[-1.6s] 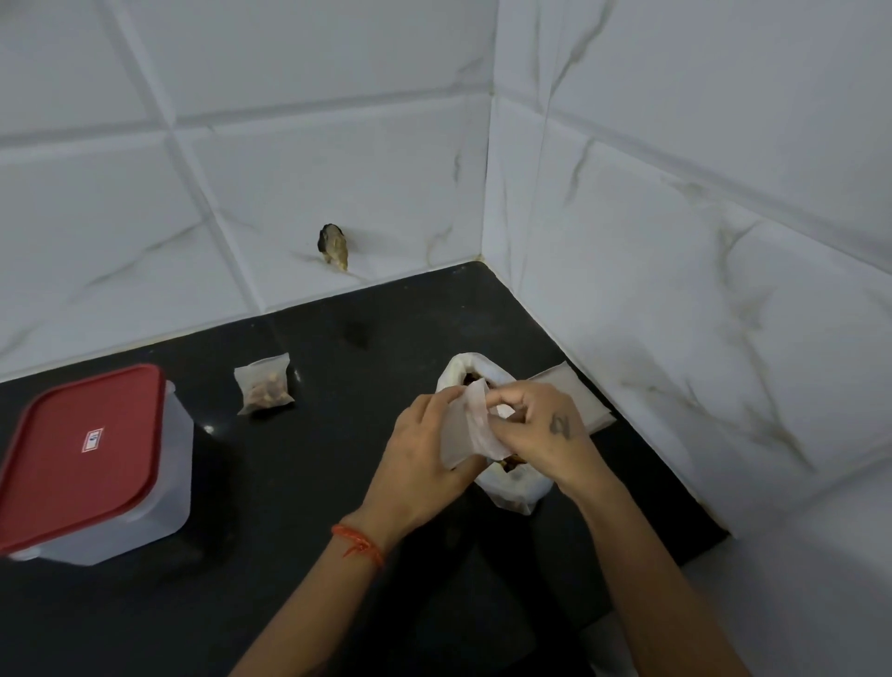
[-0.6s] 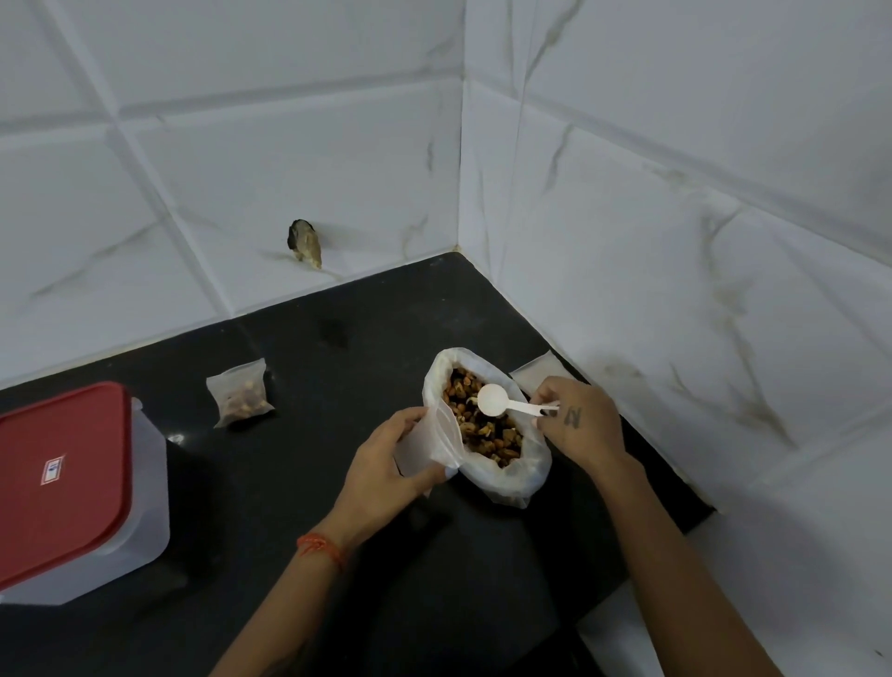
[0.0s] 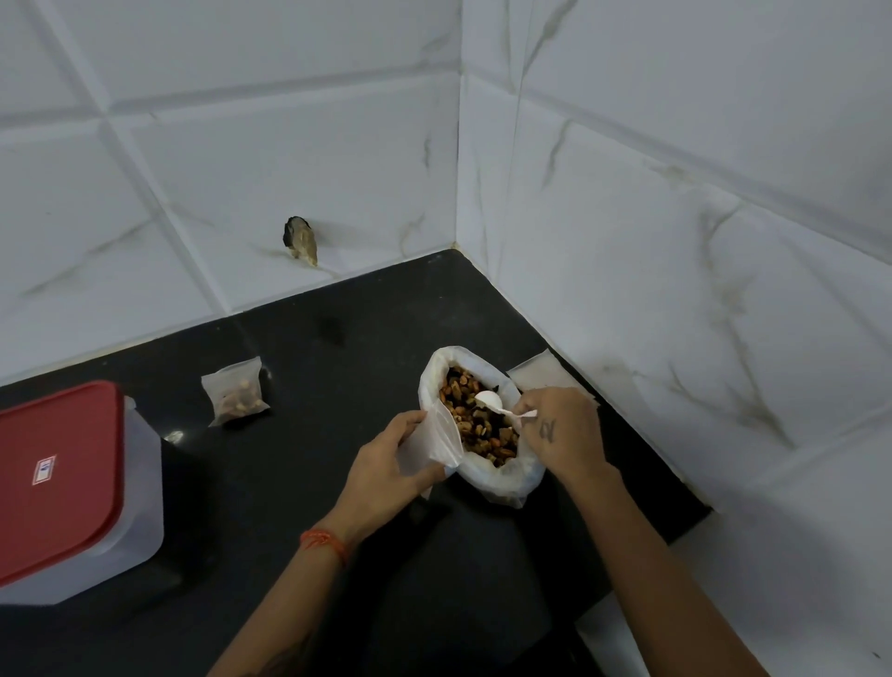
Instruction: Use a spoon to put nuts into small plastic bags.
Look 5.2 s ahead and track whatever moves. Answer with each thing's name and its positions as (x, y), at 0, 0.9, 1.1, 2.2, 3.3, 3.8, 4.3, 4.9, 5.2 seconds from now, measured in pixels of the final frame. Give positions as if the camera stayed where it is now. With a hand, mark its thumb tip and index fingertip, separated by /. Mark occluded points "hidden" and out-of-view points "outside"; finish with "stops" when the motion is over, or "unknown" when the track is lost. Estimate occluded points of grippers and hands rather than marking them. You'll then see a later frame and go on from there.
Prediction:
white plastic measuring spoon: (505, 409) (493, 421) (494, 421) (498, 387) (493, 381) (498, 393) (494, 396) (509, 406) (503, 411)
small translucent zip bag: (431, 442) (440, 437) (440, 436) (451, 404) (453, 398) (416, 417) (417, 426) (426, 429) (427, 429)
left hand: (448, 466)/(428, 409) (458, 460)/(434, 405) (454, 460)/(435, 407) (480, 420)/(452, 374) (485, 407)/(462, 366) (444, 428)/(425, 389) (443, 436)/(419, 393) (452, 438)/(432, 397) (452, 437)/(430, 396)
right hand: (519, 407)/(511, 400) (510, 424)/(507, 419) (511, 423)/(506, 418) (507, 391)/(503, 386) (511, 392)/(510, 380) (507, 396)/(502, 392) (511, 401)/(502, 401) (516, 409)/(508, 405) (503, 408)/(496, 395)

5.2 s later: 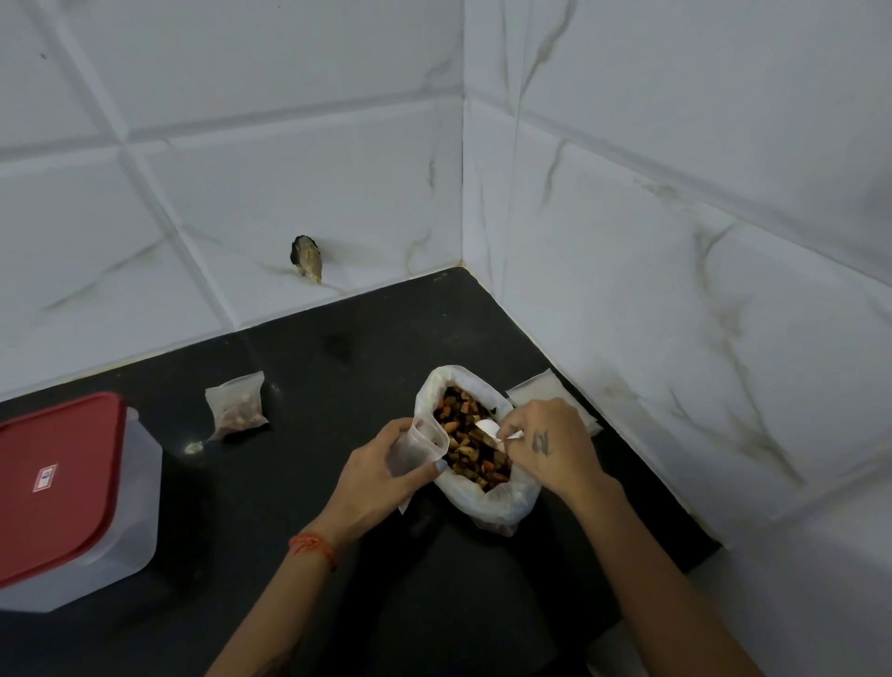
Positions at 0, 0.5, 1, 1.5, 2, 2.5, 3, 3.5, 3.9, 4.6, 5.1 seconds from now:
white plastic measuring spoon: (498, 433) (484, 440) (486, 434) (484, 400) (473, 409) (464, 419) (501, 435) (486, 441) (489, 438) (501, 424) (455, 491)
small translucent zip bag: (418, 449) (422, 449) (416, 446) (428, 428) (431, 427) (408, 444) (406, 450) (417, 457) (417, 452) (430, 450) (422, 465)
left hand: (442, 458)/(423, 415) (446, 462)/(424, 420) (441, 459)/(423, 418) (459, 444)/(432, 396) (460, 442)/(446, 399) (435, 457)/(418, 415) (432, 461)/(417, 418) (440, 470)/(425, 426) (441, 470)/(420, 423) (460, 474)/(434, 410) (452, 475)/(434, 432)
right hand: (497, 430)/(492, 416) (494, 438)/(492, 435) (505, 437)/(501, 438) (507, 411)/(502, 399) (495, 419)/(493, 405) (483, 432)/(472, 428) (523, 449)/(507, 435) (507, 438)/(496, 436) (516, 438)/(505, 437) (535, 421)/(521, 417) (489, 478)/(465, 468)

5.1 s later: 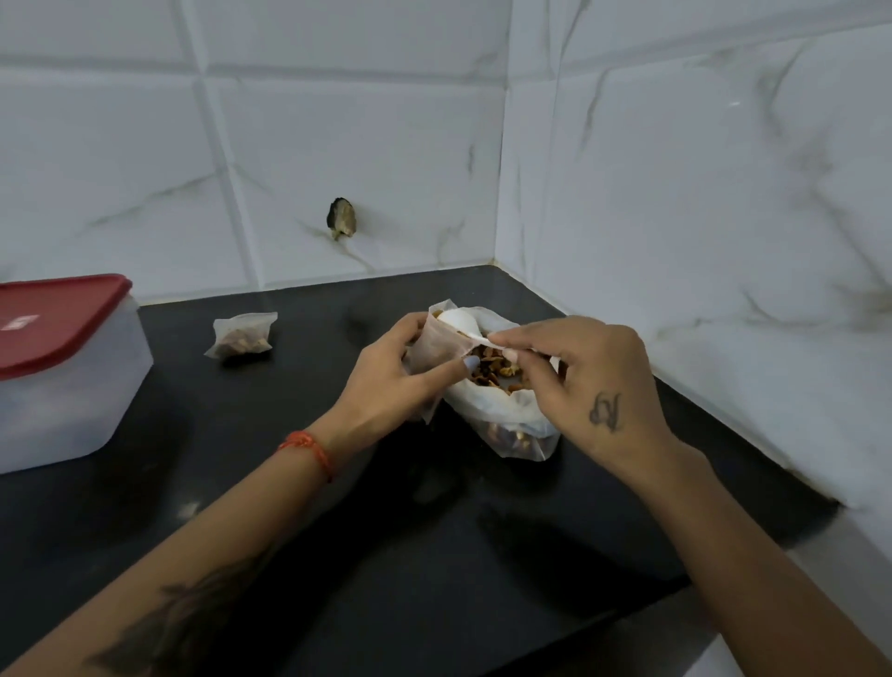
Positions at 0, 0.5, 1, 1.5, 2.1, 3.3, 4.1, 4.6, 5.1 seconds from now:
white plastic measuring spoon: (477, 336) (479, 346) (518, 369) (522, 371) stops
small translucent zip bag: (438, 352) (441, 365) (428, 356) (401, 360) (348, 385) (358, 398) (348, 403) (343, 394) (352, 401)
left hand: (473, 358)/(455, 319) (479, 378)/(453, 336) (478, 379)/(431, 327) (449, 384)/(396, 322) (325, 337)/(326, 343) (345, 350)/(350, 345) (350, 348)/(359, 349) (323, 332)/(335, 355) (330, 340)/(345, 357)
right hand: (520, 341)/(491, 327) (520, 354)/(493, 343) (542, 369)/(544, 373) (427, 334)/(426, 340) (372, 342)/(369, 343) (370, 339)/(363, 346) (363, 350)/(361, 354) (383, 340)/(373, 345) (375, 346)/(373, 354)

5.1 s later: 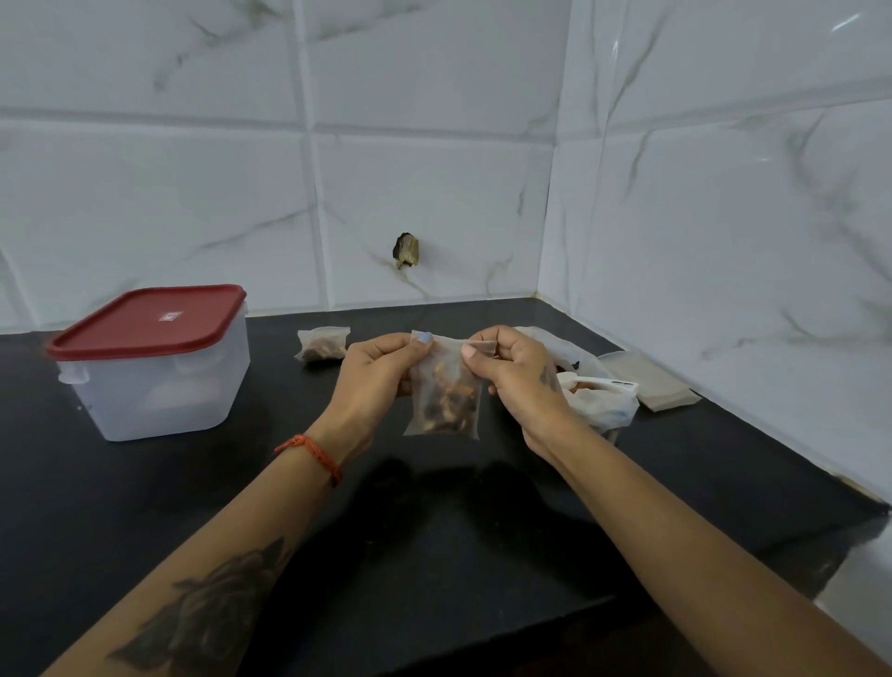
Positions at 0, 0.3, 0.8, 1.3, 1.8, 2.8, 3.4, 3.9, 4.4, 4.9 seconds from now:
small translucent zip bag: (447, 387) (417, 373) (337, 337) (323, 346) (320, 339) (325, 352) stops
small translucent zip bag: hidden hidden hidden hidden hidden hidden (637, 367) (650, 357) (588, 296) (438, 349)
left hand: (427, 337)/(440, 351) (395, 331)/(408, 336) (311, 328)/(295, 315) (300, 340)/(297, 327) (316, 340)/(312, 332) (569, 245)/(563, 215) (695, 350)/(645, 356) (706, 330)/(652, 341) (653, 295)/(546, 280) (485, 374)/(431, 318)
right hand: (462, 346)/(462, 351) (432, 334)/(429, 335) (344, 308)/(349, 305) (340, 319)/(345, 331) (327, 341)/(330, 328) (569, 224)/(561, 211) (685, 375)/(695, 396) (685, 367)/(678, 366) (625, 325)/(634, 291) (486, 373)/(482, 327)

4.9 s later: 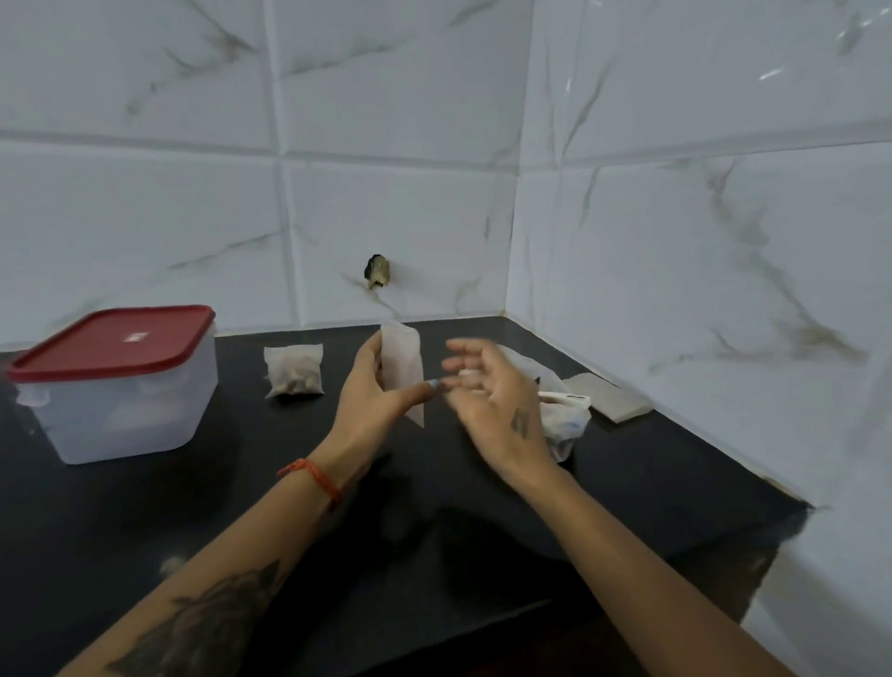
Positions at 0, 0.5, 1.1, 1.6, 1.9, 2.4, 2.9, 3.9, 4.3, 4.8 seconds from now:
white plastic measuring spoon: (553, 398) (553, 398) (553, 398) (553, 398) (551, 388) (528, 380) (522, 378) (521, 385) stops
small translucent zip bag: (403, 366) (421, 385) (419, 389) (431, 388) (436, 393) (465, 377) stops
left hand: (447, 389)/(397, 337) (449, 424)/(423, 349) (460, 423)/(435, 357) (461, 421)/(436, 358) (465, 420)/(443, 362) (491, 389)/(460, 352) (495, 395)/(469, 361) stops
right hand: (447, 388)/(444, 345) (439, 373)/(437, 361) (418, 377)/(427, 371) (574, 361)/(585, 372) (578, 387)/(579, 392) (542, 378)/(536, 383) (543, 380)/(537, 384) (545, 385)/(542, 389) (544, 389)/(538, 392) (552, 394)/(545, 395)

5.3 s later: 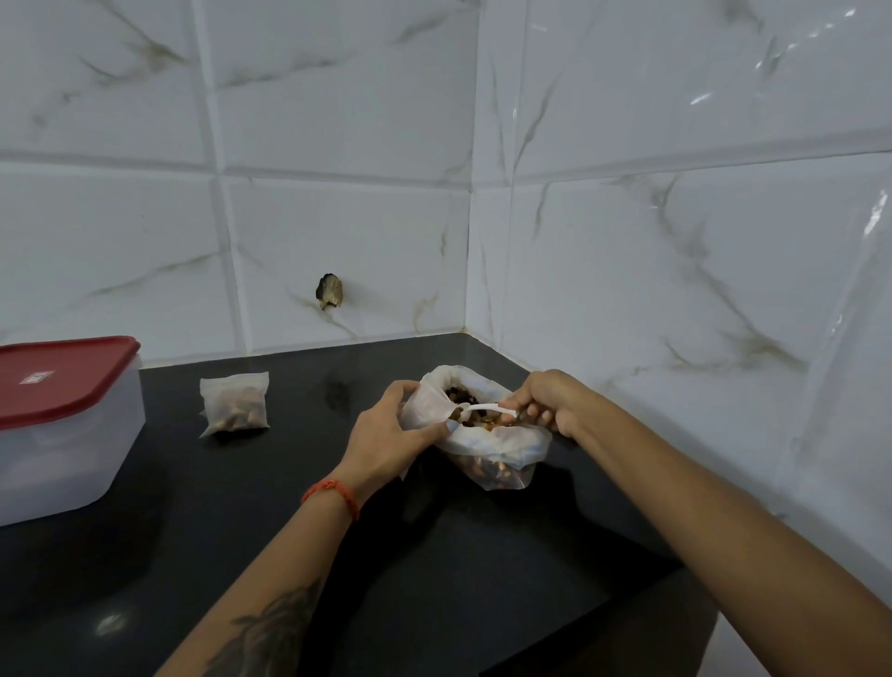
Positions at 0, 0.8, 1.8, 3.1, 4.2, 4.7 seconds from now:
white plastic measuring spoon: (479, 408) (486, 369) (486, 358) (487, 406) (480, 404) (477, 405)
left hand: (452, 420)/(429, 384) (460, 407)/(433, 368) (449, 398)/(421, 368) (444, 403)/(419, 380) (442, 395)/(424, 379) (442, 393)/(424, 377)
right hand: (504, 411)/(501, 414) (518, 381)/(513, 386) (512, 357)/(505, 357) (498, 414)/(492, 413) (502, 393)/(496, 397) (506, 397)/(496, 400)

